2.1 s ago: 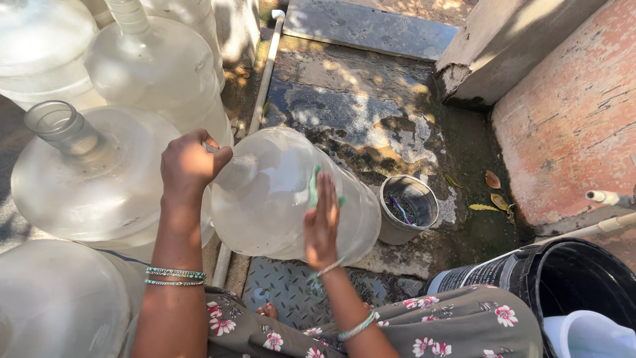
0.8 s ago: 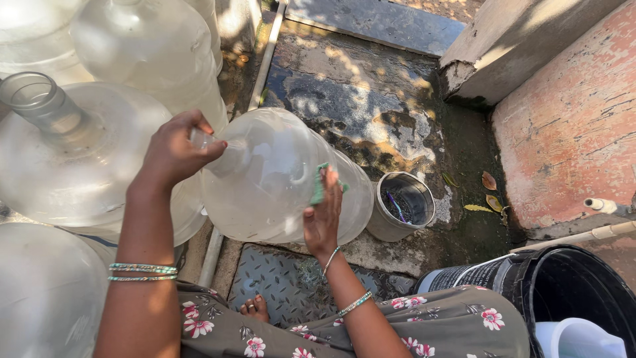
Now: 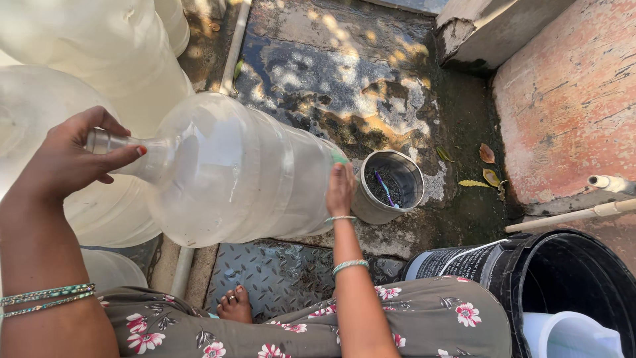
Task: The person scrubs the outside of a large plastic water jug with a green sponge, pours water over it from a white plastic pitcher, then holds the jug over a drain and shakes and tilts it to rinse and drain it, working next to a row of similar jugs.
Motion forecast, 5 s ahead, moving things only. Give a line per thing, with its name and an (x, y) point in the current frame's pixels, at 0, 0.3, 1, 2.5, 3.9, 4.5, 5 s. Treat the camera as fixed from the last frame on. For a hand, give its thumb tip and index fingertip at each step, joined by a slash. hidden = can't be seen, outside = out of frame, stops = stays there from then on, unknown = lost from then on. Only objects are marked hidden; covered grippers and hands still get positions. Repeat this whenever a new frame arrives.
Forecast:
large clear plastic water jug: (243, 171) (246, 172) (243, 167) (253, 161) (251, 173) stops
green scrub sponge: (340, 163) (356, 186) (272, 149) (297, 126) (261, 215) (316, 159) (359, 173)
left hand: (149, 144)/(131, 134) (149, 138)/(127, 130) (135, 125)/(108, 129) (179, 121)/(157, 109) (186, 135)/(166, 126) (172, 142)/(152, 131) (156, 144)/(139, 137)
right hand: (337, 156)/(335, 145) (367, 171)/(347, 175) (284, 170)/(278, 134) (311, 141)/(298, 116) (236, 253)/(254, 212) (314, 179)/(320, 148) (369, 169)/(365, 164)

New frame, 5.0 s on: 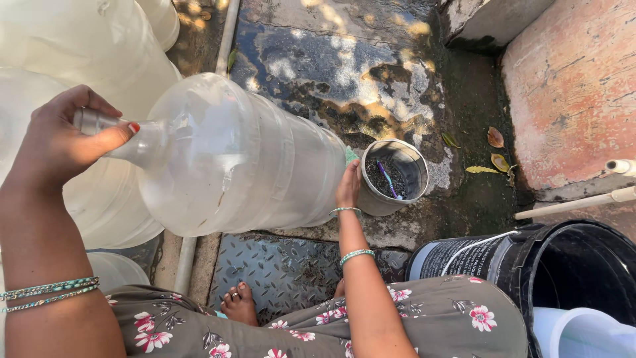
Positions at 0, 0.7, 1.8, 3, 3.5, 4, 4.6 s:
large clear plastic water jug: (238, 159) (233, 155) (241, 133) (224, 164) (222, 160) (222, 158) (230, 156)
green scrub sponge: (351, 158) (342, 161) (287, 151) (285, 143) (232, 174) (333, 172) (220, 179)
left hand: (132, 129)/(113, 122) (119, 108)/(96, 109) (147, 103)/(128, 101) (141, 123)/(106, 103) (138, 113)/(103, 102) (131, 120)/(97, 102) (156, 110)/(117, 90)
right hand: (360, 154)/(357, 149) (352, 160)/(349, 157) (303, 176)/(294, 144) (292, 167)/(291, 134) (220, 246)/(228, 184) (338, 181)/(336, 163) (199, 231)/(196, 185)

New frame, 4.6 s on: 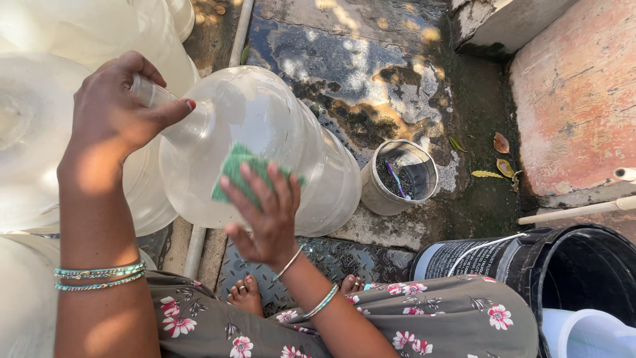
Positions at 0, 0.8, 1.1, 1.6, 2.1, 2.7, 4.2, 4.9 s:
large clear plastic water jug: (256, 154) (247, 150) (249, 147) (247, 147) (246, 151) (246, 142) (249, 160) (251, 152)
green scrub sponge: (248, 176) (335, 142) (275, 144) (336, 214) (357, 177) (245, 152) (328, 130) (336, 150)
left hand: (189, 107)/(152, 86) (168, 97)/(131, 84) (158, 99)/(117, 93) (150, 92)/(113, 94) (158, 90)/(126, 85) (178, 84)/(152, 77) (217, 99)/(200, 93) (167, 99)/(162, 92)
right hand: (228, 226)/(225, 181) (353, 145)/(335, 134) (277, 191)/(274, 148) (376, 196)/(337, 186) (376, 169)/(366, 163) (243, 185)/(243, 146) (329, 172)/(343, 129) (339, 161)/(337, 144)

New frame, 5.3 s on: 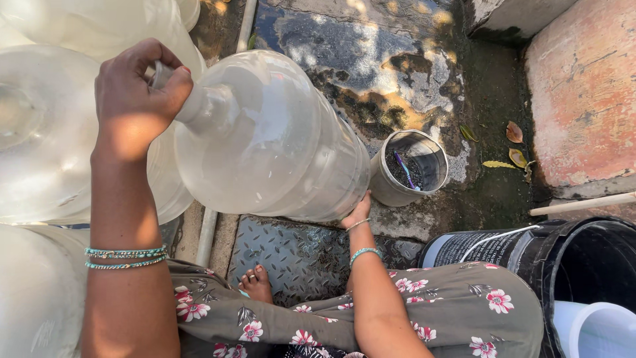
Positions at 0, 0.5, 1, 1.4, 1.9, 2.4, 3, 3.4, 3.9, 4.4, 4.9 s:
large clear plastic water jug: (266, 139) (261, 148) (259, 136) (258, 138) (260, 151) (259, 143) (256, 145) (265, 152) (271, 133) (266, 139) (265, 143)
green scrub sponge: (360, 156) (374, 171) (280, 153) (369, 176) (376, 180) (277, 139) (352, 170) (378, 182) (304, 130) (360, 144) (366, 145)
left hand: (182, 76)/(177, 69) (176, 83)/(153, 78) (164, 79)/(137, 72) (157, 88)/(129, 86) (172, 83)/(135, 73) (172, 80)/(139, 76) (162, 80)/(132, 75) (185, 95)/(144, 85) (209, 98)/(162, 83) (191, 112)/(145, 90) (180, 117)/(143, 93)
right hand: (374, 183)/(351, 175) (389, 164)/(378, 162) (284, 193)/(294, 142) (382, 178)/(368, 172) (400, 172)/(380, 174) (288, 194)/(293, 136) (376, 191)/(347, 184) (399, 168)/(381, 166) (314, 180)/(316, 129) (367, 150)/(367, 132) (384, 140)/(366, 135)

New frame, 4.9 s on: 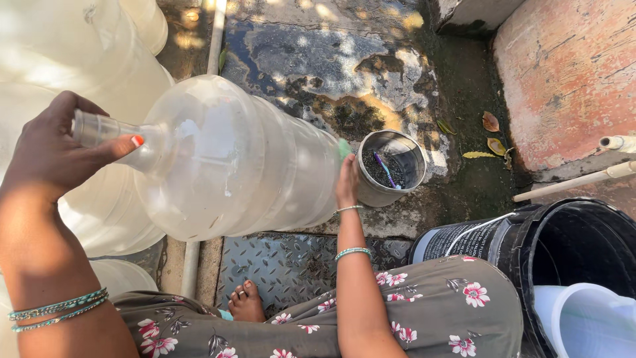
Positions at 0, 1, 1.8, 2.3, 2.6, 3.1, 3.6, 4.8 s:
large clear plastic water jug: (235, 159) (233, 162) (260, 162) (262, 147) (256, 148) (270, 158) (277, 151) (275, 169)
green scrub sponge: (344, 150) (283, 145) (338, 177) (354, 208) stops
white plastic pitcher: (587, 321) (587, 321) (587, 321) (587, 321) (611, 306) (532, 267) (603, 256) (396, 60)
left hand: (142, 143)/(101, 122) (154, 114)/(139, 106) (230, 142)/(218, 104) (240, 134)/(219, 106) (234, 142)/(226, 128) (249, 140)/(227, 112) (298, 135)/(274, 88) (321, 132)/(297, 73)
right hand: (358, 143)/(342, 140) (293, 195)/(275, 153) (343, 167)/(340, 177) (515, 279)/(570, 283) (594, 342)/(585, 334) (477, 261)/(489, 258) (591, 266)/(615, 267) (390, 118)/(438, 81)

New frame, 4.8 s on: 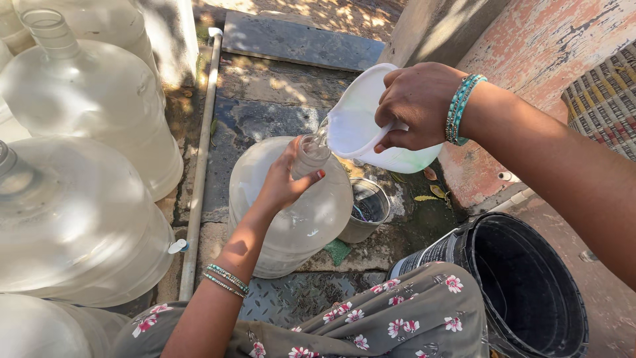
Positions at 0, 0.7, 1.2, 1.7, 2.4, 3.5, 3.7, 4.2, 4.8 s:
large clear plastic water jug: (288, 204) (289, 204) (291, 204) (289, 204) (310, 213) (283, 174) (291, 120) (276, 164) (294, 161)
white plastic pitcher: (383, 121) (379, 111) (379, 105) (551, 244) (529, 291) stops
left hand: (323, 174)/(304, 136) (324, 177)/(302, 135) (322, 178)/(305, 135) (310, 169)/(299, 139) (327, 170)/(339, 160) (209, 119)/(173, 137) (208, 103)/(171, 77) (209, 132)/(171, 128) (195, 133)/(184, 139)
right hand: (380, 153)/(403, 133) (377, 155)/(396, 132) (363, 155)/(370, 145) (544, 253)/(569, 266) (331, 190)/(351, 165) (388, 180)/(380, 205) (413, 153)/(397, 165) (393, 175)/(384, 181) (414, 158)/(399, 169)

